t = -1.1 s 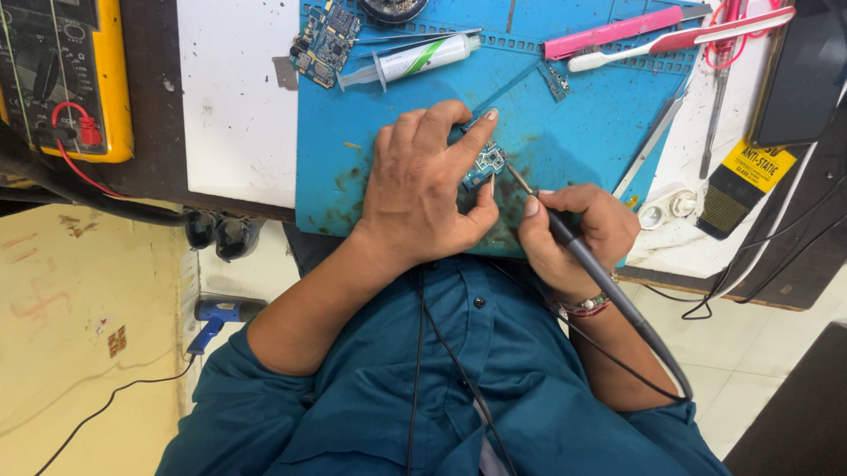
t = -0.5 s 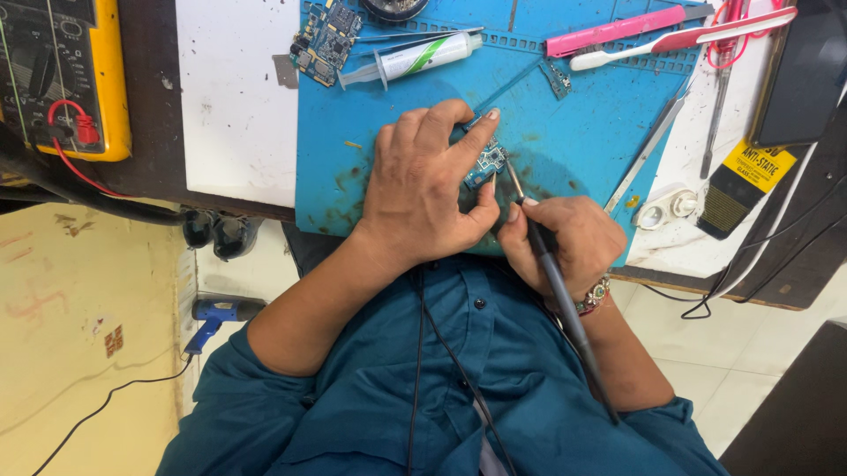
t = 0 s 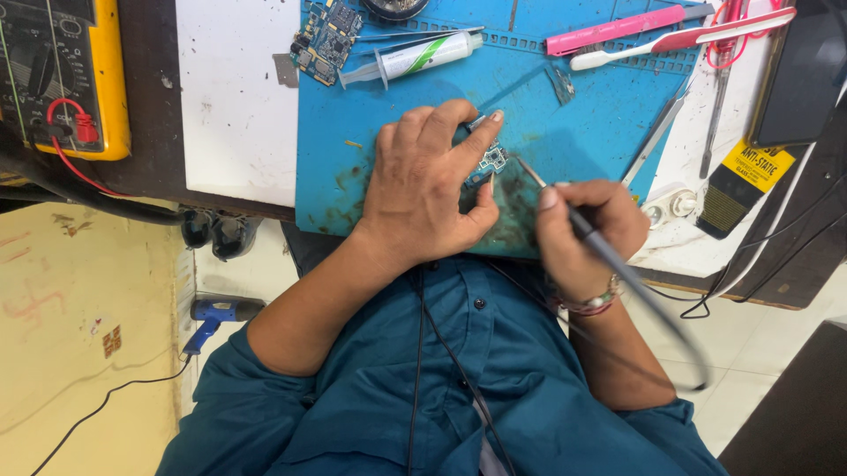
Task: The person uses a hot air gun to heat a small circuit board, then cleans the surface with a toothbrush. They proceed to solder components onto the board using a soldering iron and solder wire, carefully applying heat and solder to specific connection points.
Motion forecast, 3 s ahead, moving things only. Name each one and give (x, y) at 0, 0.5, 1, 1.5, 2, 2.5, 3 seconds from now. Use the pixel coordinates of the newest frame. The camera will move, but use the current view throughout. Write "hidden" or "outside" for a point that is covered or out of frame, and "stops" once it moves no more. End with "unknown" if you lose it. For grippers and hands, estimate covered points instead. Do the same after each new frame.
black soldering iron: (600, 247) (609, 232) stops

